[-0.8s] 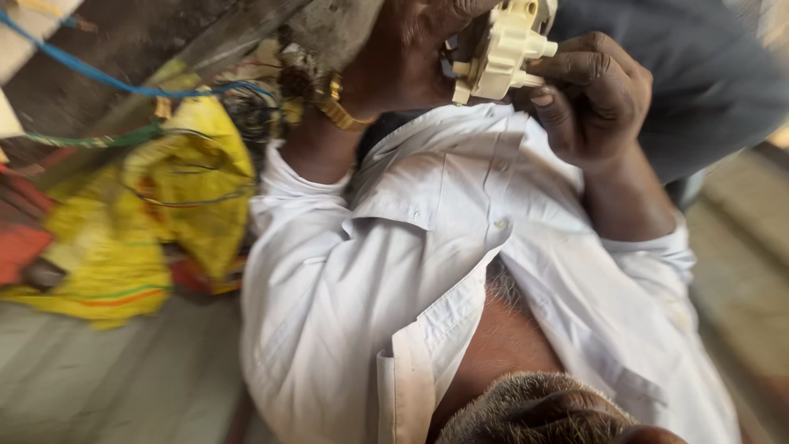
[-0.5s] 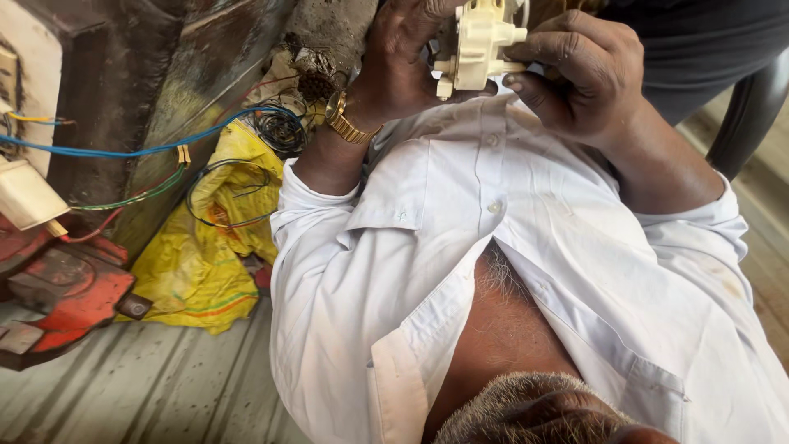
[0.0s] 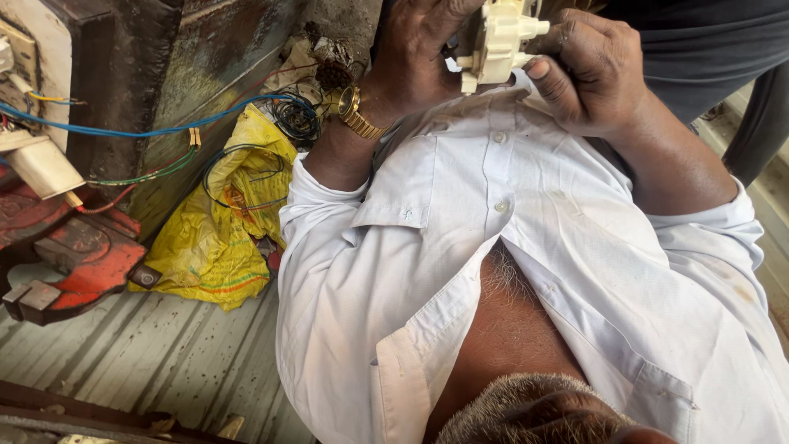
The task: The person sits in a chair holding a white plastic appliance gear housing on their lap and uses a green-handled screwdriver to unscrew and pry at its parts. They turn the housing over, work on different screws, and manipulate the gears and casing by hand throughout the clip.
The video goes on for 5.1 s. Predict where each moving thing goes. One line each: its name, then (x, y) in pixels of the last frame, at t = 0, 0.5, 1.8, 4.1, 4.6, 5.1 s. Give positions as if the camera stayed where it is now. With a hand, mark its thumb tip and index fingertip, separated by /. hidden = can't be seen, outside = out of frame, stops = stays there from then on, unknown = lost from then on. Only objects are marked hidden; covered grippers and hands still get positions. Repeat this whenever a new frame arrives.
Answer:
white plastic gear housing: (501, 43) (535, 22) (537, 22) stops
left hand: (489, 80)/outside (513, 61)/outside (512, 66)/outside (527, 79)/outside unknown
right hand: (525, 63)/(536, 56) (575, 40)/(567, 39) (566, 39)/(568, 39) (579, 34)/(570, 38) (586, 36)/(571, 33) (565, 40)/(566, 41)

